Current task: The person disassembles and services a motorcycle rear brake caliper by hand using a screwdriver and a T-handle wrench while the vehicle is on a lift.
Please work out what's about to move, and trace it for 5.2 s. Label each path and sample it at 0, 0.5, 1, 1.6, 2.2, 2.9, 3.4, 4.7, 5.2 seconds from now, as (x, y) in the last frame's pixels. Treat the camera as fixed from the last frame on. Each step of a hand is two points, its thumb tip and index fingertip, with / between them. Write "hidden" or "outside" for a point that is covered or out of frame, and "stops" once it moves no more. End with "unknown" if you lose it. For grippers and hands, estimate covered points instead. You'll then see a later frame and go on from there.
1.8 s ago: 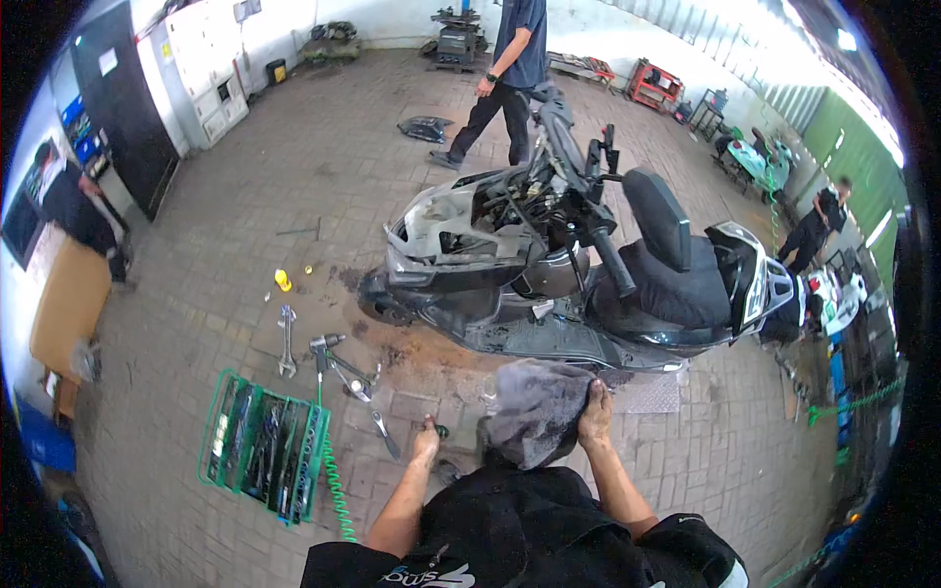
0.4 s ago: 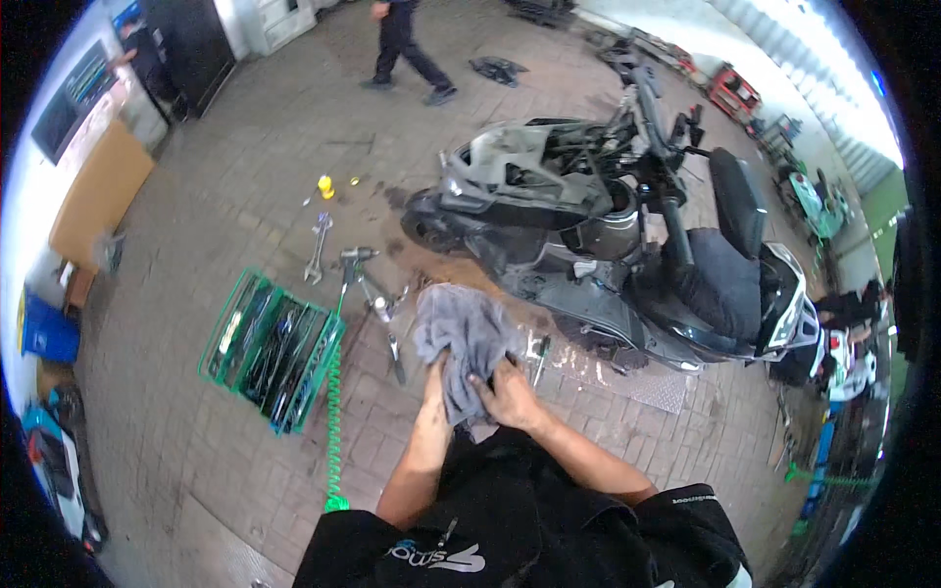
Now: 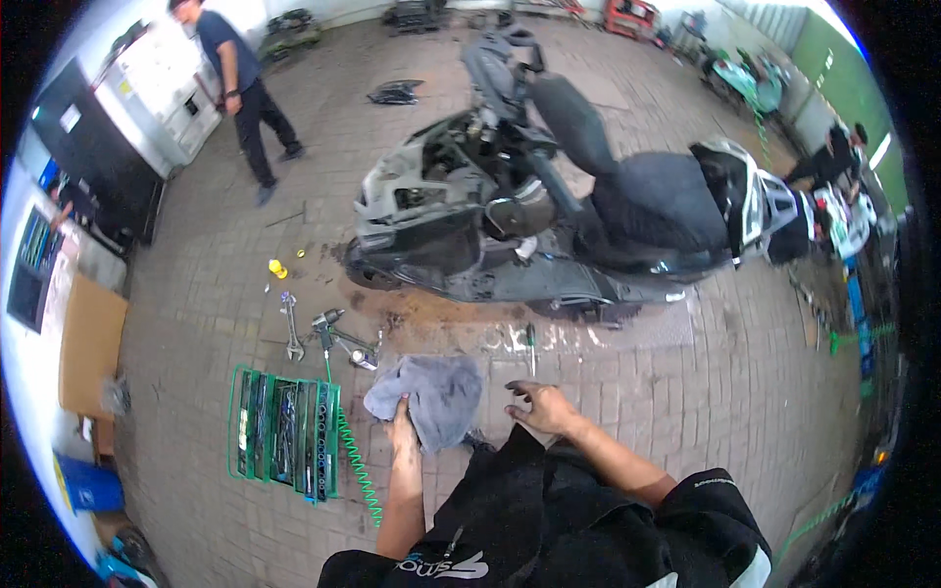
gray cloth rag: (432, 394) (418, 409) (447, 411) (590, 223) hidden hidden (607, 213) hidden hidden
left hand: (407, 398)/(397, 396) (464, 425)/(429, 427) (488, 416)/(471, 406) (726, 134)/(707, 118) (829, 173)/(829, 160) (734, 231)/(730, 234) (740, 252)/(739, 260) (649, 245)/(647, 250) (649, 235)/(652, 247)
right hand: (509, 410)/(512, 386) (672, 458)/(676, 451) (721, 432)/(720, 431) (746, 397)/(742, 400) (773, 281)/(771, 280) (764, 238)/(764, 238) (698, 161)/(697, 163) (610, 237)/(606, 242) (617, 213)/(614, 216)

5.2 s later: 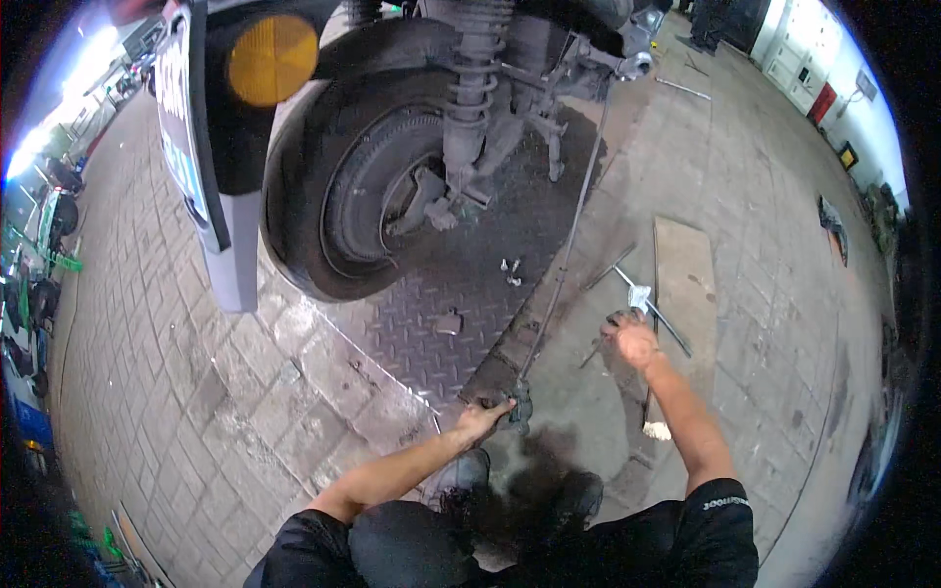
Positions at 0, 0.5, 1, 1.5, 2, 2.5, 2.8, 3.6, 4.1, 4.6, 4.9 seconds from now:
brake caliper with hose: (515, 404) (523, 385) (524, 346) (515, 342) (521, 345) (518, 352) (512, 355) stops
yellow and black handled screwdriver: (591, 354) (649, 399) (602, 439) (567, 419) (561, 424) (557, 425) (552, 422) (571, 427) (571, 427) stops
left hand: (511, 403)/(478, 416) (512, 382)/(531, 374) (503, 302)/(539, 319) (488, 299)/(517, 309) (499, 314)/(520, 312) (495, 321)/(513, 315) (479, 322)/(505, 317) (521, 362)/(504, 318) (516, 363)/(501, 319) (514, 365)/(501, 322) (522, 373)/(509, 329)
right hand: (612, 337)/(607, 333) (649, 366)/(639, 382) (601, 496)/(609, 449) (571, 470)/(574, 426) (567, 473)/(565, 432) (562, 461)/(559, 423) (556, 474)/(559, 434) (580, 474)/(577, 433) (580, 470)/(577, 431) (579, 469)/(574, 432) (577, 469)/(571, 438)

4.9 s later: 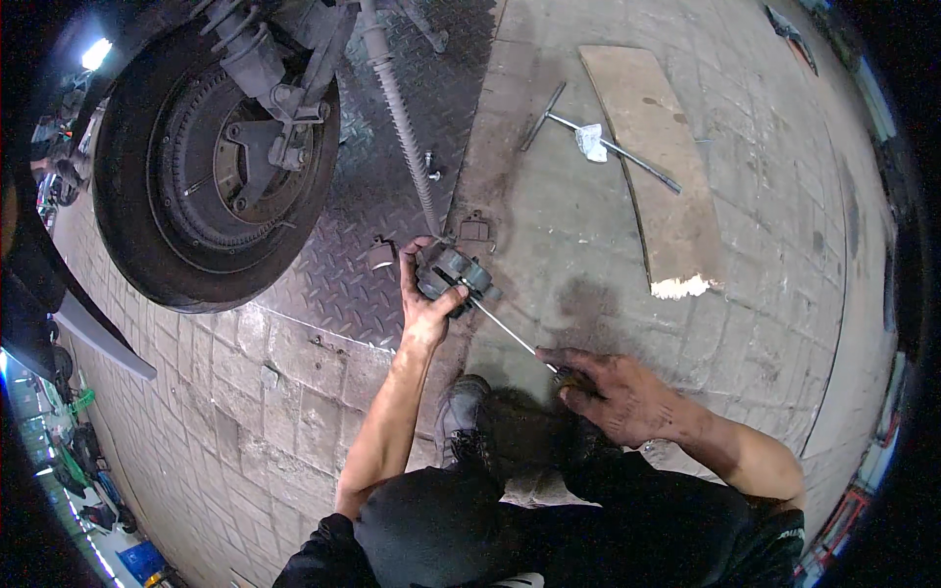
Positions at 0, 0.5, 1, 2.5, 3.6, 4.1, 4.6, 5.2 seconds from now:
brake caliper with hose: (454, 276) (458, 293) (454, 284) (456, 279) (449, 284) (451, 292) (463, 305) (470, 306)
yellow and black handled screwdriver: (535, 353) (556, 364) (540, 357) (543, 346) (534, 352) (535, 358) (534, 370) (541, 361)
left hand: (466, 288)/(431, 242) (469, 310)/(443, 256) (390, 252)/(441, 239) (403, 259)/(426, 250) (414, 262)/(439, 248) (414, 274)/(442, 251) (439, 277)/(464, 260) (421, 266)/(464, 265)
right hand: (567, 395)/(549, 354) (578, 394)/(553, 357) (585, 429)/(564, 358) (581, 405)/(565, 352) (571, 402)/(556, 354) (563, 404)/(552, 364) (557, 408)/(546, 373) (565, 399)/(554, 365)

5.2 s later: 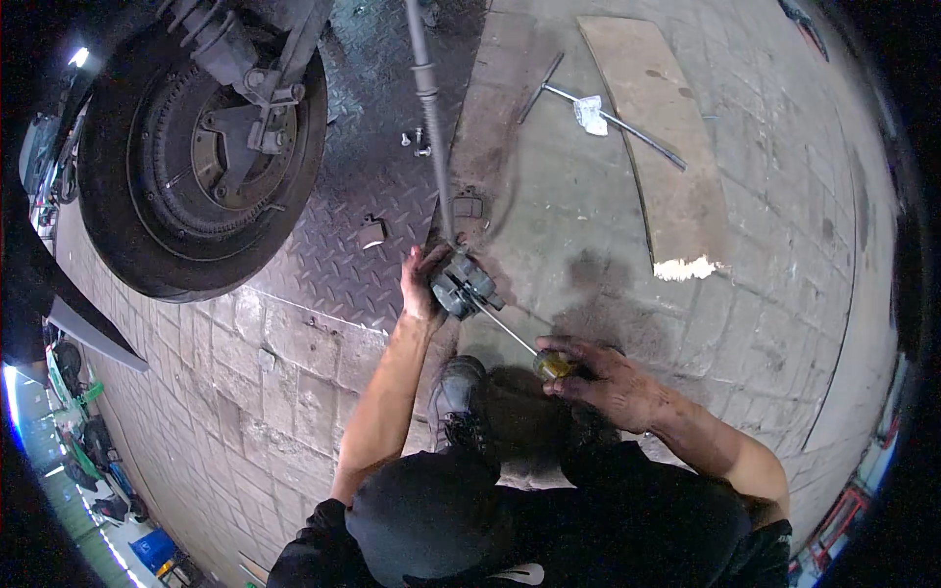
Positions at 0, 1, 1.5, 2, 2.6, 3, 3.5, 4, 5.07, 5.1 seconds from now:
brake caliper with hose: (462, 285) (457, 291) (444, 289) (448, 288) (448, 302) (441, 316) (294, 355) (213, 201) hidden hidden
yellow and black handled screwdriver: (528, 348) (524, 357) (510, 361) (519, 355) (623, 276) (617, 308) stops
left hand: (410, 244)/(456, 243) (409, 269)/(440, 252) (385, 265)/(430, 247) (399, 263)/(436, 250) (386, 258)/(446, 250) (371, 263)/(436, 263) (210, 360)/(284, 297) (208, 219)/(240, 198) (202, 171)/(230, 155) (200, 174)/(229, 158)
right hand: (556, 387)/(547, 350) (548, 395)/(536, 364) (528, 395)/(518, 363) (537, 389)/(525, 358) (629, 325)/(629, 290) (563, 336)/(547, 289) (339, 378)/(275, 386) (190, 204)/(209, 150) (187, 155)/(217, 102) (179, 160)/(211, 107)

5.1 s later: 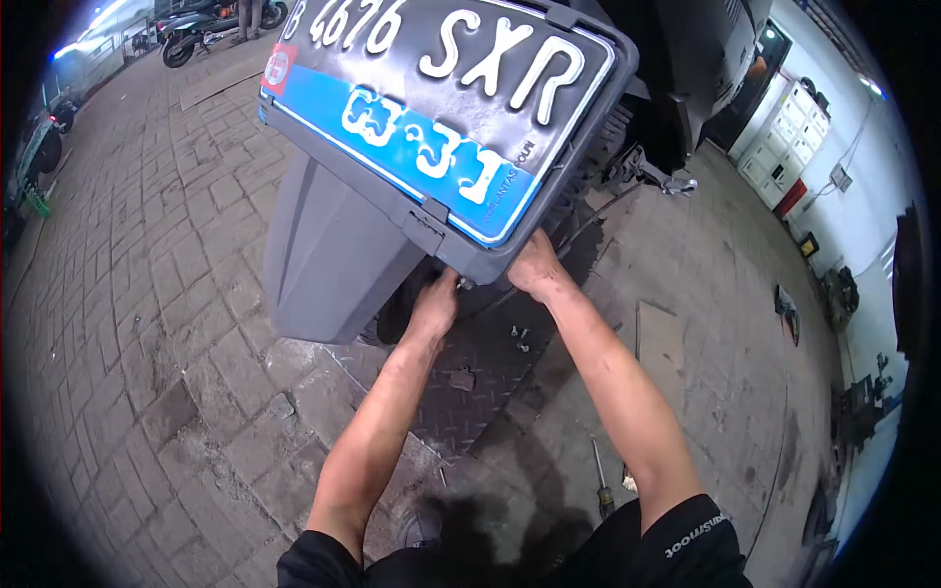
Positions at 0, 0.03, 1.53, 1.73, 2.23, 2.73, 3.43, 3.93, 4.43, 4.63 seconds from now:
brake caliper with hose: hidden hidden hidden hidden (534, 300) (568, 452) (565, 440) (492, 428) (477, 425) (483, 423)
yellow and black handled screwdriver: (601, 482) (601, 482) (601, 482) (601, 482) (601, 482) (601, 482) (601, 482) (608, 481) (552, 486) (548, 489)
left hand: (466, 256)/(456, 255) (462, 255)/(453, 255) (452, 252)/(446, 252) (469, 249)/(458, 247) (555, 333)/(497, 281) (552, 435)/(544, 421) (505, 421)/(547, 419) (457, 387)/(491, 389) stops
right hand: (479, 239)/(496, 221) (476, 237)/(491, 220) (466, 243)/(491, 220) (479, 233)/(497, 213) (550, 273)/(550, 252) (569, 484)/(596, 448) (569, 475)/(594, 440) (609, 499)/(621, 481) (572, 516)/(572, 486) (569, 519)/(565, 491)

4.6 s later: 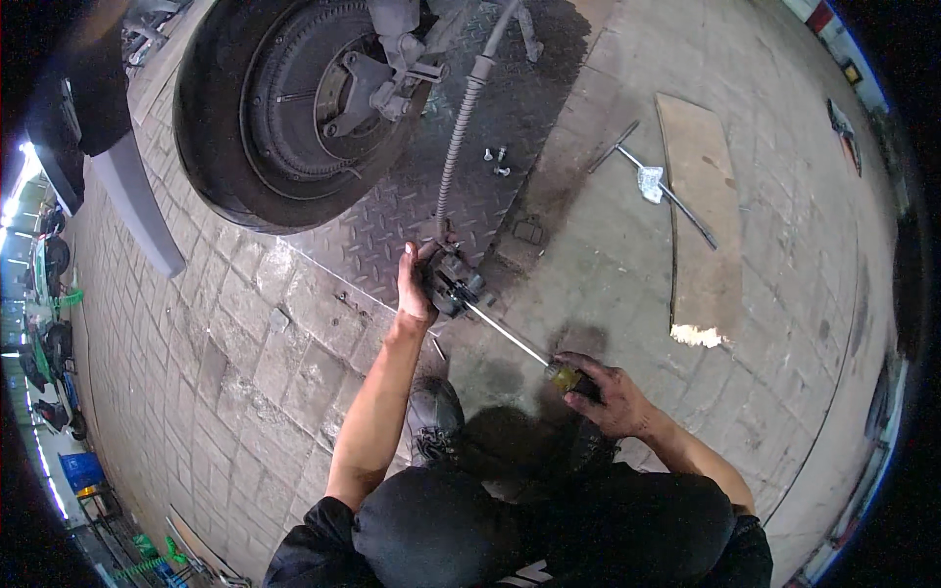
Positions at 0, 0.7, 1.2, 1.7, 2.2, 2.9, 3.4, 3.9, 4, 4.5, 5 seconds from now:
brake caliper with hose: (450, 281) (451, 287) (460, 303) (452, 295) (448, 273) hidden hidden (352, 117) (340, 115) (324, 120) hidden
yellow and black handled screwdriver: (540, 359) (530, 360) (606, 353) (608, 347) stops
left hand: (402, 242)/(452, 239) (397, 262)/(431, 250) (399, 258)/(453, 255) (376, 249)/(444, 241) (399, 246)/(428, 239) (300, 128)/(331, 120) (308, 114)/(335, 115) (321, 112)/(336, 106) (309, 118)/(321, 108) (296, 114)/(316, 110) (300, 106)/(329, 103)
right hand: (568, 401)/(562, 360) (549, 394)/(549, 357) (622, 395)/(623, 359) (538, 343)/(499, 321) (440, 324)/(407, 247) (311, 66)/(344, 56) (333, 64)/(317, 46) (309, 69)/(343, 65) (301, 74)/(329, 71) (304, 72)/(317, 59) (313, 77)/(330, 47)

